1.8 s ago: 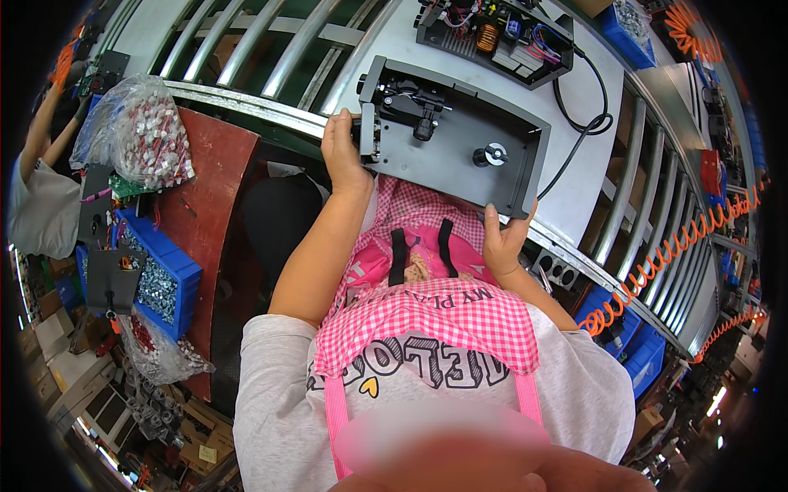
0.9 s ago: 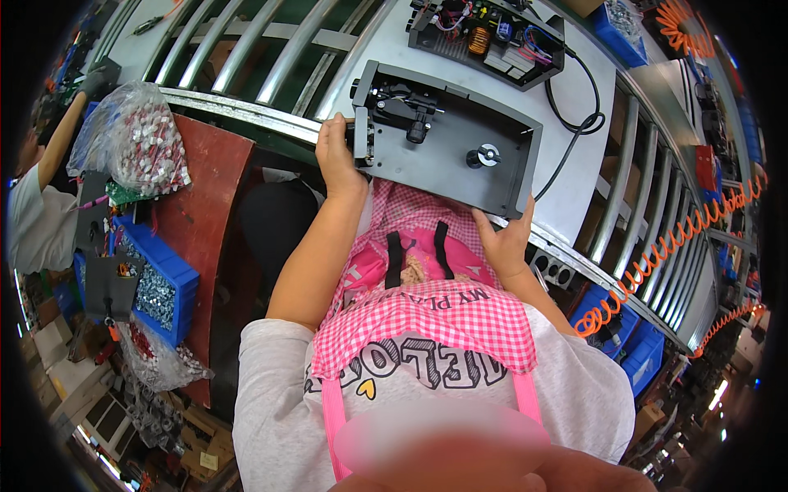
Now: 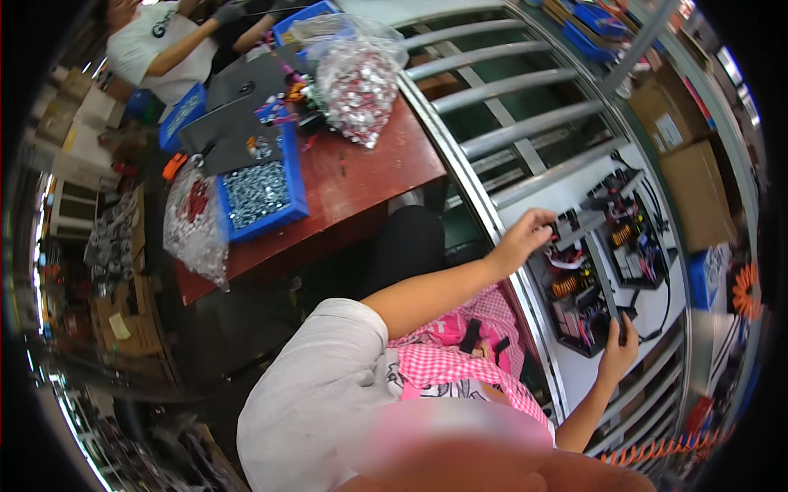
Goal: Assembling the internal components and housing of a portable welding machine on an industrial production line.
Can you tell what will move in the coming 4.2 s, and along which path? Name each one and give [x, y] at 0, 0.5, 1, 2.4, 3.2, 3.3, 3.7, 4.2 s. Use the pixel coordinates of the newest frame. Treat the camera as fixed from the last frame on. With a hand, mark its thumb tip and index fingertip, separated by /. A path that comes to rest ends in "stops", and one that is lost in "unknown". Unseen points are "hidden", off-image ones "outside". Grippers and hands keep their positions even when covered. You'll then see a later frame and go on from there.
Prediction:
open grey welding machine chassis: [582, 283] [592, 261] [605, 272] [625, 346] stops
left hand: [548, 230]/[554, 216] [535, 239]/[532, 222] [541, 255]/[544, 226] [485, 122]/[482, 112] [504, 203]/[506, 185] [504, 205]/[506, 187] [500, 208]/[501, 191] [499, 209]/[501, 192]
right hand: [615, 322]/[625, 314] [632, 287]/[643, 281] [630, 291]/[653, 267] [663, 332]/[672, 319] [542, 252]/[554, 235] stops

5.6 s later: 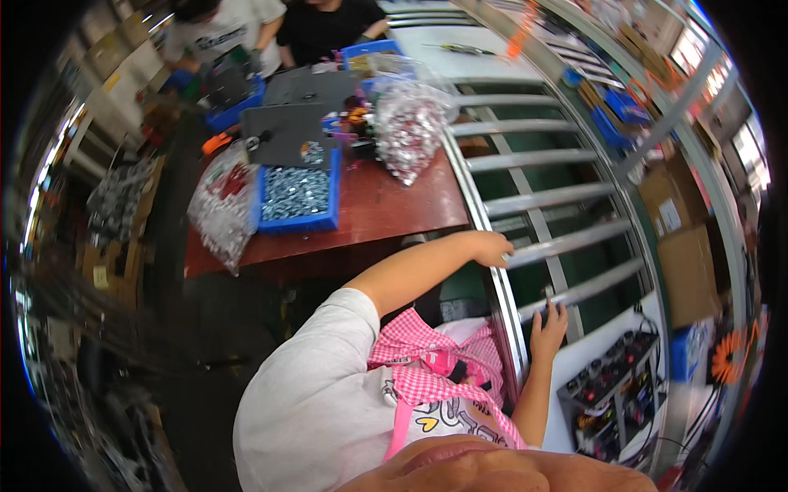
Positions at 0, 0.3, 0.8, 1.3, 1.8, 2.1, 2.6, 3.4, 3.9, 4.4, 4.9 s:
open grey welding machine chassis: [597, 406] [597, 406] [597, 406] [600, 419] [594, 376] [582, 335] [586, 306] [560, 319] [555, 322] stops
open grey welding machine chassis: [637, 379] [637, 379] [637, 379] [640, 385] [636, 352] [614, 293] stops
white conveyor pallet board: [603, 394] [603, 394] [603, 394] [610, 404] [604, 376] [577, 319] stops
left hand: [504, 268]/[508, 255] [496, 262]/[502, 248] [491, 258]/[500, 247] [519, 285]/[530, 278] [530, 340]/[557, 320] [539, 314]/[561, 282] [565, 268]/[570, 247] [552, 261]/[553, 252] [554, 269]/[555, 254] [555, 271]/[560, 257] [557, 264]/[564, 250]
right hand: [537, 315]/[550, 301] [534, 314]/[547, 301] [596, 375]/[609, 369] [613, 371]/[625, 363] [604, 314]/[616, 310] [636, 329]/[642, 328] [620, 325]/[618, 323] [600, 339]/[603, 335] [591, 340]/[595, 333] [607, 344]/[603, 336] [623, 335]/[609, 332]

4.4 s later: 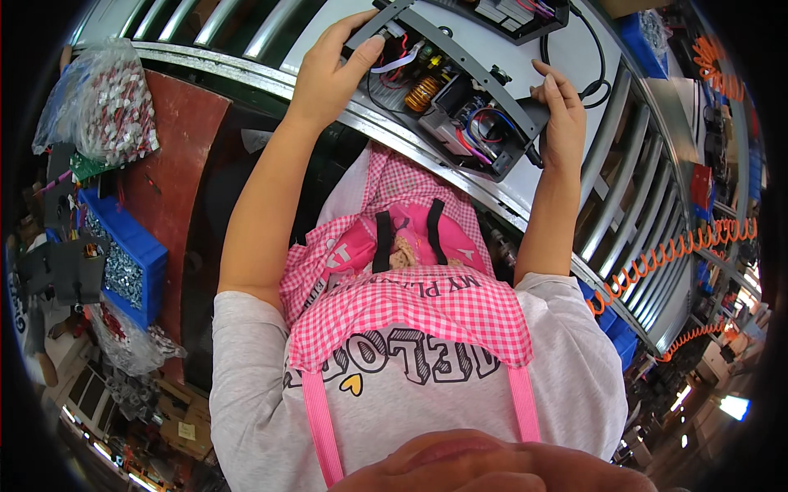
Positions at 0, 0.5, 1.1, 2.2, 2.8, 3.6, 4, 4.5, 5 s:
open grey welding machine chassis: [446, 96] [447, 100] [424, 133] [446, 133] [469, 130] [480, 126] stops
left hand: [374, 40]/[372, 16] [371, 29]/[369, 4] [394, 36]/[382, 6] [361, 24]/[378, 33] [407, 54]/[394, 38] [398, 59]/[389, 40] stops
right hand: [545, 76]/[532, 67] [563, 56]/[536, 58] [527, 127]/[514, 127] [482, 117]/[491, 80] [521, 111]/[522, 81] [535, 99]/[518, 77] stops

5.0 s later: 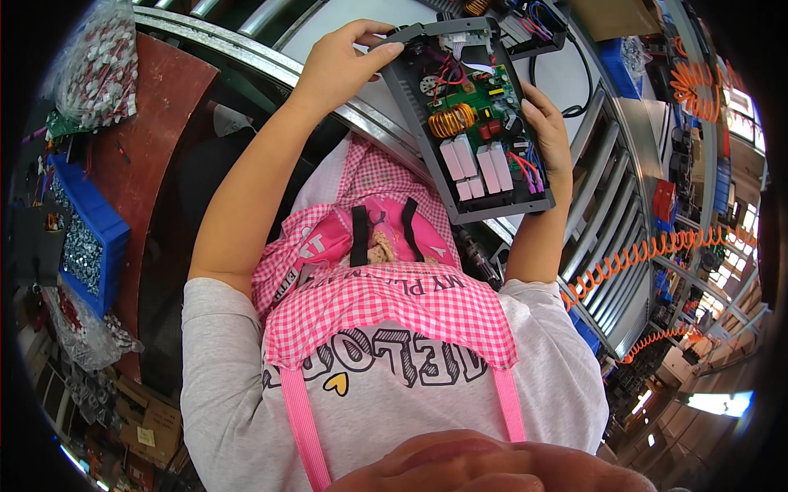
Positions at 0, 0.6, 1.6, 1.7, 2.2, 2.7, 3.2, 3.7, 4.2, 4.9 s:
open grey welding machine chassis: [468, 119] [462, 122] [455, 123] [453, 123] [452, 124] [449, 124] [446, 128] stops
left hand: [397, 50]/[390, 29] [396, 49]/[385, 34] [388, 50]/[373, 40] [388, 49]/[373, 39] [382, 47]/[374, 37] [382, 47]/[373, 37] [372, 59]/[373, 42] [365, 63]/[359, 44] [364, 63]/[347, 55] [391, 143]/[410, 94]
right hand: [521, 102]/[508, 81] [518, 102]/[507, 81] [507, 107]/[500, 82] [506, 108]/[498, 83] [502, 109]/[497, 82] [496, 110]/[495, 83] [479, 119]/[487, 87] [471, 122]/[481, 85] stops

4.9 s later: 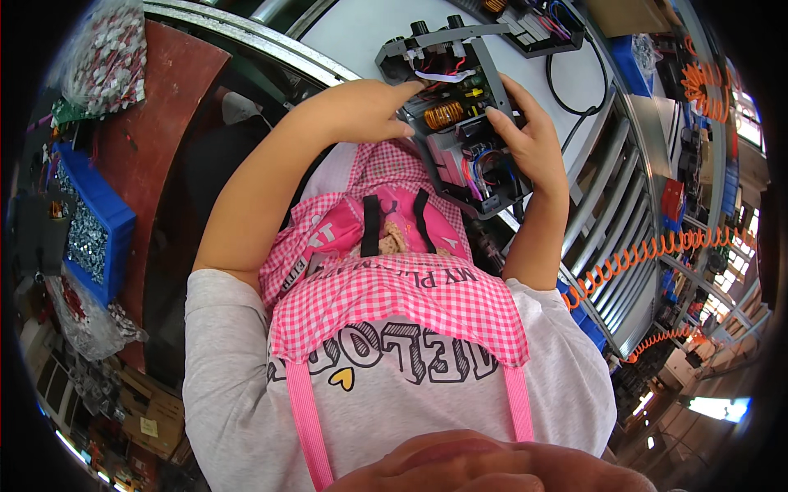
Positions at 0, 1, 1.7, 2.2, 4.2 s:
left hand: [404, 132]/[424, 83] [386, 126]/[403, 94] [390, 137]/[423, 86] [393, 138]/[426, 87] [389, 114]/[378, 105]

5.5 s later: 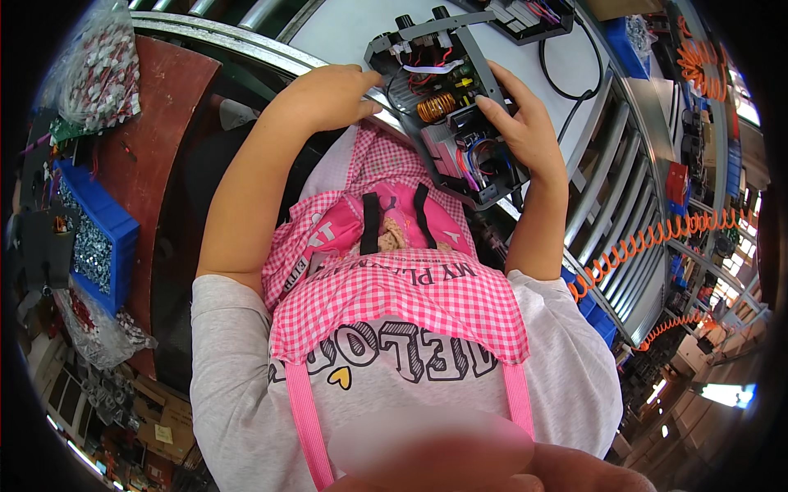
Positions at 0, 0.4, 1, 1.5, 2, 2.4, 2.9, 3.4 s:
left hand: [373, 106]/[376, 82] [373, 109]/[376, 87] [377, 114]/[380, 89] [388, 110]/[385, 89] [397, 107]/[379, 93] [393, 101]/[381, 96] [389, 94]/[377, 90] [380, 102]/[368, 93]

